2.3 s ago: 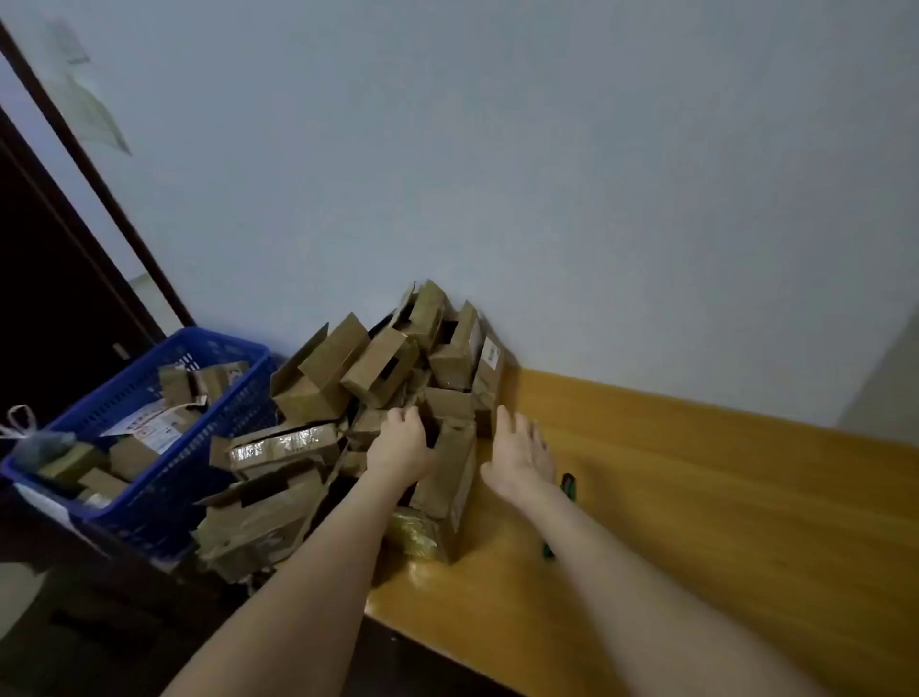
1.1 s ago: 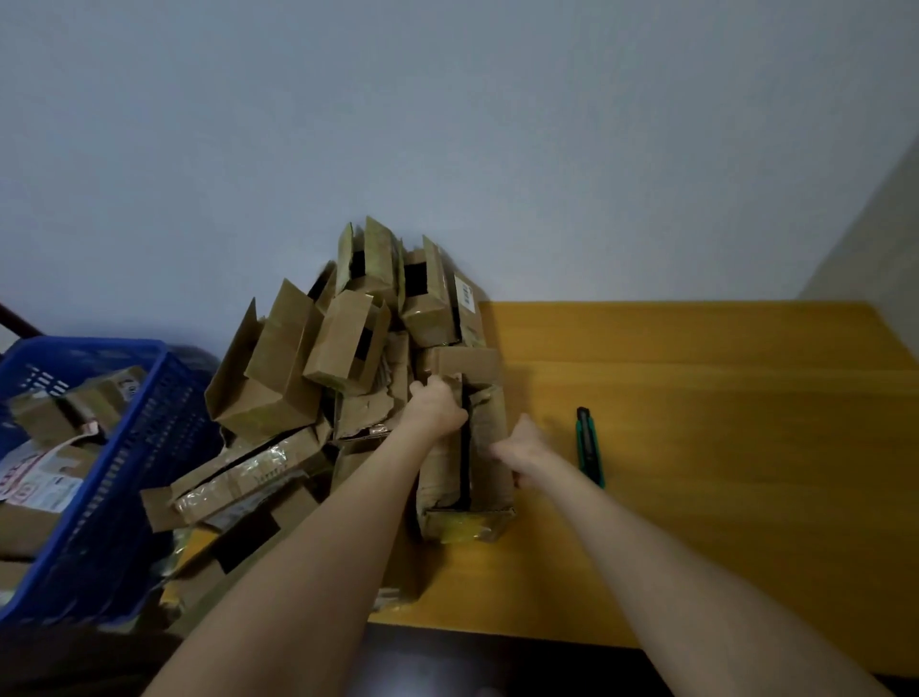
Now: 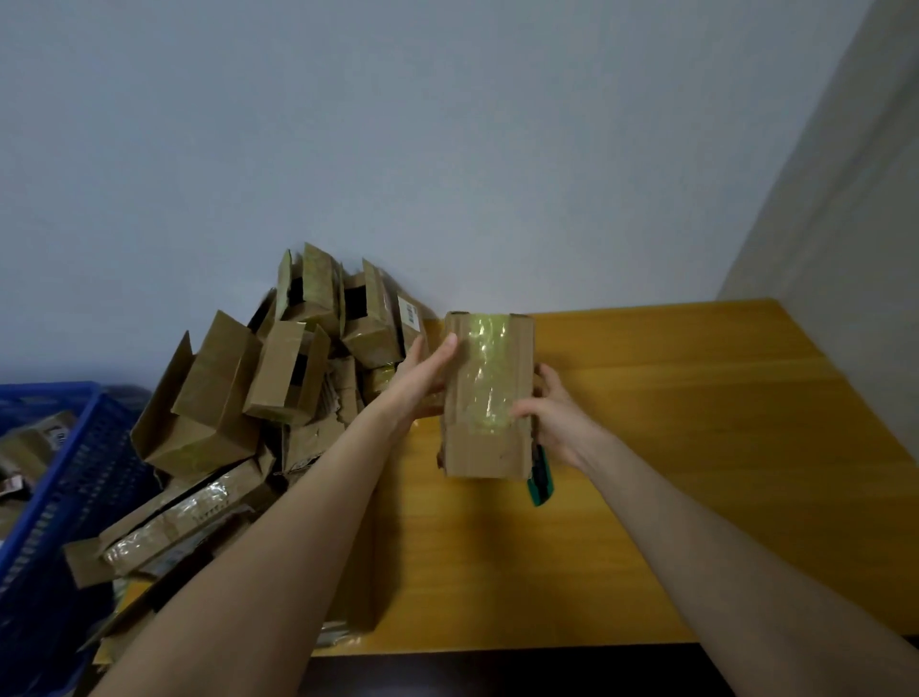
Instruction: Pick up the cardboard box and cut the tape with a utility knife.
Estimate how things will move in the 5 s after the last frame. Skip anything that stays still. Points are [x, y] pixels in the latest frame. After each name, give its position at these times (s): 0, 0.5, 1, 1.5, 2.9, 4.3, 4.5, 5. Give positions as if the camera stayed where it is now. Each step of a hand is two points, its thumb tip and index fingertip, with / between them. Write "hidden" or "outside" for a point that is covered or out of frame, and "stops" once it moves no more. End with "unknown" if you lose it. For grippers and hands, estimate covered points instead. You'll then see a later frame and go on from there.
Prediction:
long taped cardboard box: [488, 395] [458, 425] [457, 429] [456, 431] [481, 475] [506, 433] [506, 440] [502, 453]
green utility knife: [540, 477] [540, 477] [534, 455] [537, 445] [534, 408] [549, 382] [551, 389] [561, 424]
left hand: [470, 333]/[432, 331] [446, 364]/[428, 375] [471, 412]/[433, 355] [451, 400]/[420, 369] [494, 449]/[431, 423] [452, 370]/[450, 353] [467, 375]/[460, 366] [485, 392]/[468, 373]
right hand: [505, 419]/[522, 365] [492, 389]/[503, 392] [522, 444]/[537, 445] [529, 459]/[543, 461] [525, 410]/[522, 413] [531, 396]/[547, 385] [533, 402]/[548, 394] [543, 423]/[553, 415]

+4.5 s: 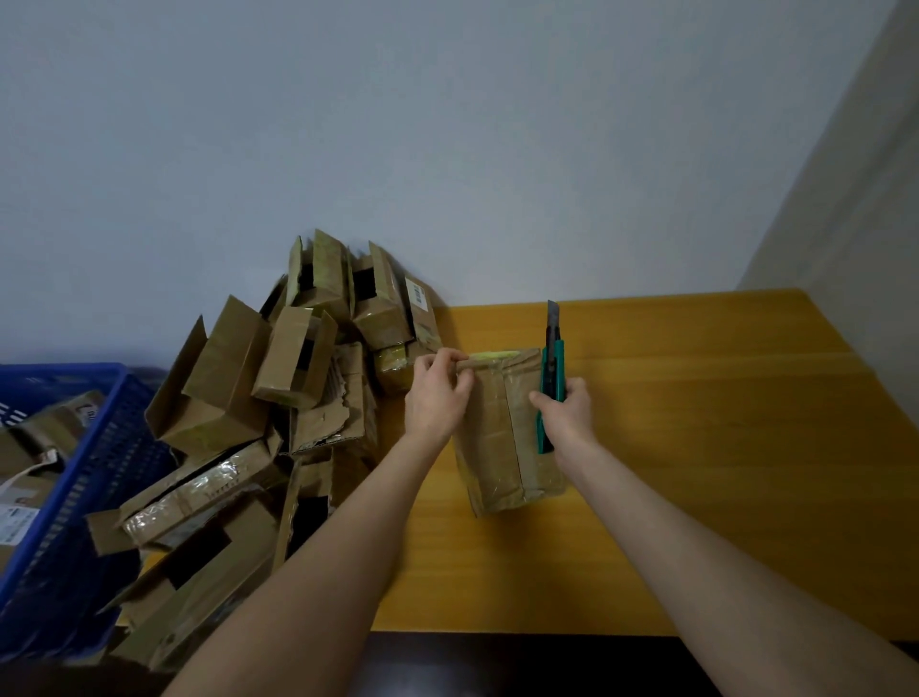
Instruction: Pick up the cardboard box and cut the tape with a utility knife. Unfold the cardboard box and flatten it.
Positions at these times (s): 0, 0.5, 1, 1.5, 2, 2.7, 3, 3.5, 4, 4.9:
long taped cardboard box: [507, 428] [503, 441] [494, 448] [498, 451] [504, 445] [499, 450] [490, 444] [491, 414] [490, 424] [482, 426]
green utility knife: [551, 378] [560, 413] [512, 432] [517, 431] [518, 446] [522, 480] [545, 530] [571, 435] [557, 431] [583, 473]
left hand: [469, 363]/[463, 353] [488, 379]/[471, 361] [470, 380]/[457, 367] [469, 373]/[466, 371] [468, 367]/[469, 366] [457, 377]/[459, 375] [441, 372]/[440, 368] [427, 380]/[422, 383] [488, 421]/[432, 366] [490, 462]/[482, 367]
right hand: [536, 390]/[552, 383] [545, 412]/[556, 405] [515, 457]/[529, 402] [514, 450]/[526, 390] [524, 463]/[523, 410] [539, 500]/[526, 461] [530, 518]/[530, 479] [561, 433]/[564, 437] [547, 430]/[550, 428] [573, 467]/[580, 425]

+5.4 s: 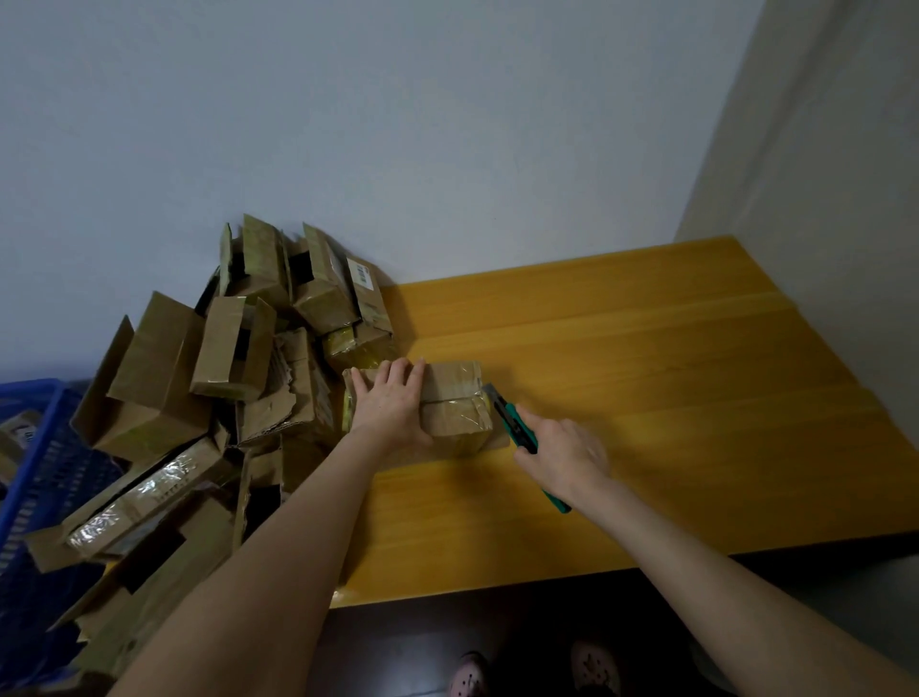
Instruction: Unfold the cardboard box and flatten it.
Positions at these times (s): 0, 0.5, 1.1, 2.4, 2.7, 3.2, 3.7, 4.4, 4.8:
long taped cardboard box: [427, 410] [432, 410] [460, 428] [445, 408] [445, 411] [446, 419] [446, 418] [426, 424] [430, 431]
green utility knife: [524, 440] [530, 454] [514, 377] [542, 420] [567, 439] [531, 408] [525, 421] [510, 424] [503, 422]
left hand: [437, 437]/[421, 353] [440, 437]/[423, 355] [443, 439]/[475, 363] [480, 448]/[450, 347] [481, 446]/[434, 357] [486, 450]/[448, 362] [487, 443]/[444, 360] [464, 404]/[385, 359] [446, 404]/[385, 369]
right hand: [517, 439]/[517, 394] [524, 448]/[521, 404] [499, 367]/[506, 374] [521, 397]/[524, 404] [541, 417]/[540, 398] [541, 414]/[517, 374] [549, 445]/[522, 400] [516, 436]/[525, 429] [513, 429]/[524, 429]

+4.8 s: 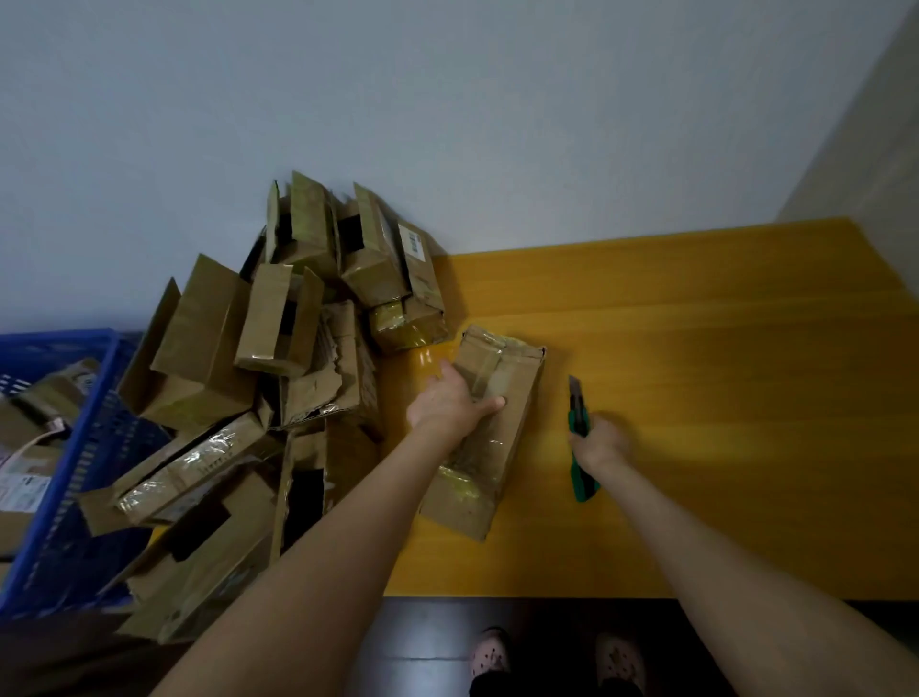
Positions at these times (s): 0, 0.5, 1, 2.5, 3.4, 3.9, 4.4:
long taped cardboard box: [482, 427] [487, 438] [489, 443] [521, 423] [498, 384] [548, 386] [531, 365]
green utility knife: [580, 440] [604, 497] stops
left hand: [502, 399]/[437, 354] [497, 417]/[449, 353] [478, 401]/[456, 387] [514, 367]/[515, 359] [455, 388]/[381, 330] [461, 353]/[464, 375] [441, 388]/[405, 365]
right hand: [572, 430]/[583, 429] [503, 416]/[517, 431] [515, 418]/[529, 427] [558, 397]/[626, 307] [585, 350]/[587, 385] [635, 348]/[633, 331] [696, 335]/[638, 357]

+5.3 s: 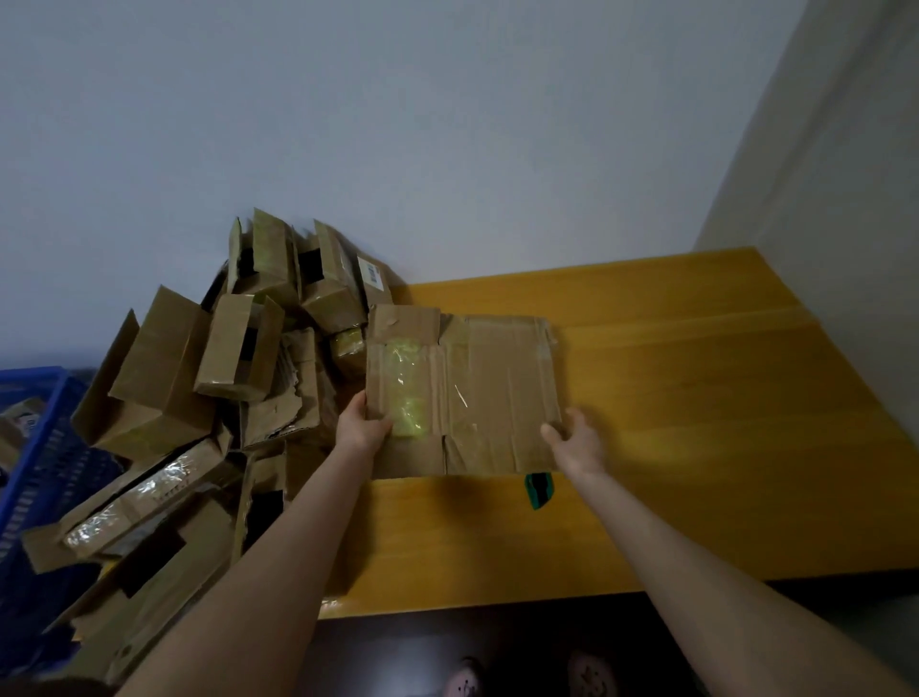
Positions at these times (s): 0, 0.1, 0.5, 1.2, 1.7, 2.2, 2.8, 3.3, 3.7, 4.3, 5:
long taped cardboard box: [462, 394] [461, 405] [462, 425] [467, 450] [459, 461] [454, 462] [452, 468] [446, 461] [453, 457] [522, 364] [692, 351]
left hand: [390, 419]/[367, 390] [391, 428]/[366, 405] [392, 443]/[369, 415] [403, 480]/[360, 436] [441, 438]/[430, 409] [436, 439]/[426, 407] [437, 448]/[425, 414] [411, 454]/[370, 428] [391, 424]/[353, 415] [469, 347]/[435, 345] [652, 343]/[616, 321]
right hand: [546, 421]/[570, 408] [543, 431]/[561, 416] [519, 488]/[566, 423] [567, 429]/[591, 414] [447, 445]/[452, 413] [442, 429]/[448, 395] [441, 444]/[453, 410] [489, 472]/[543, 430] [499, 470]/[562, 446] [636, 372]/[667, 360] [794, 364]/[808, 359]

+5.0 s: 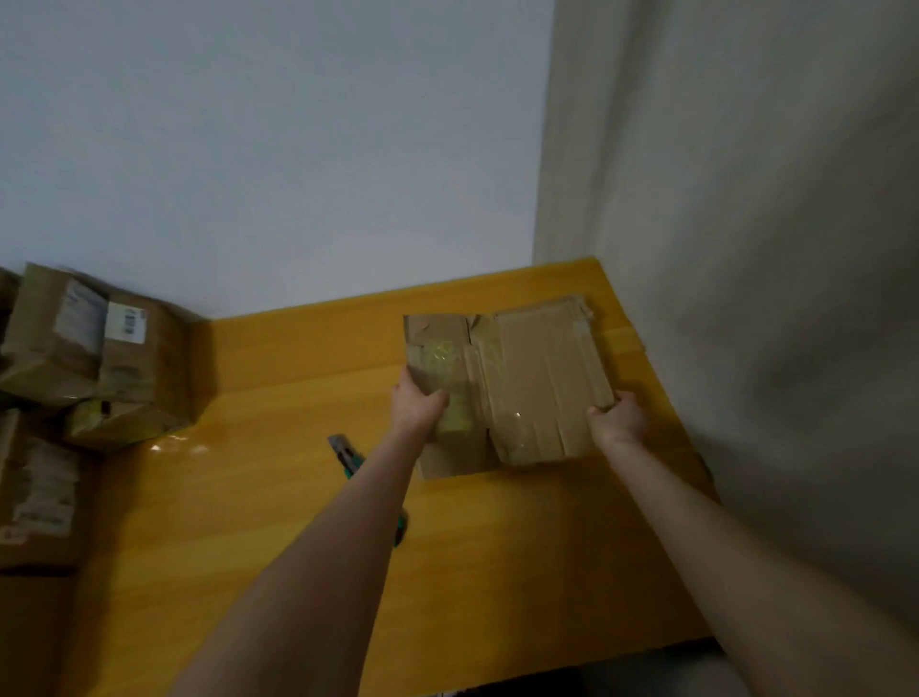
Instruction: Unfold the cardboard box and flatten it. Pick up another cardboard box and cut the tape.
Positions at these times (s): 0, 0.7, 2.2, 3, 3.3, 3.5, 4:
long taped cardboard box: [510, 387] [542, 385] stops
small cardboard box with white label: outside outside outside outside outside [30, 391] [214, 442]
left hand: [440, 394]/[411, 365] [432, 429]/[394, 377] outside outside outside outside [98, 467]/[98, 453]
right hand: [592, 408]/[612, 398] [497, 412]/[504, 361] outside outside outside outside [146, 496]/[187, 471]

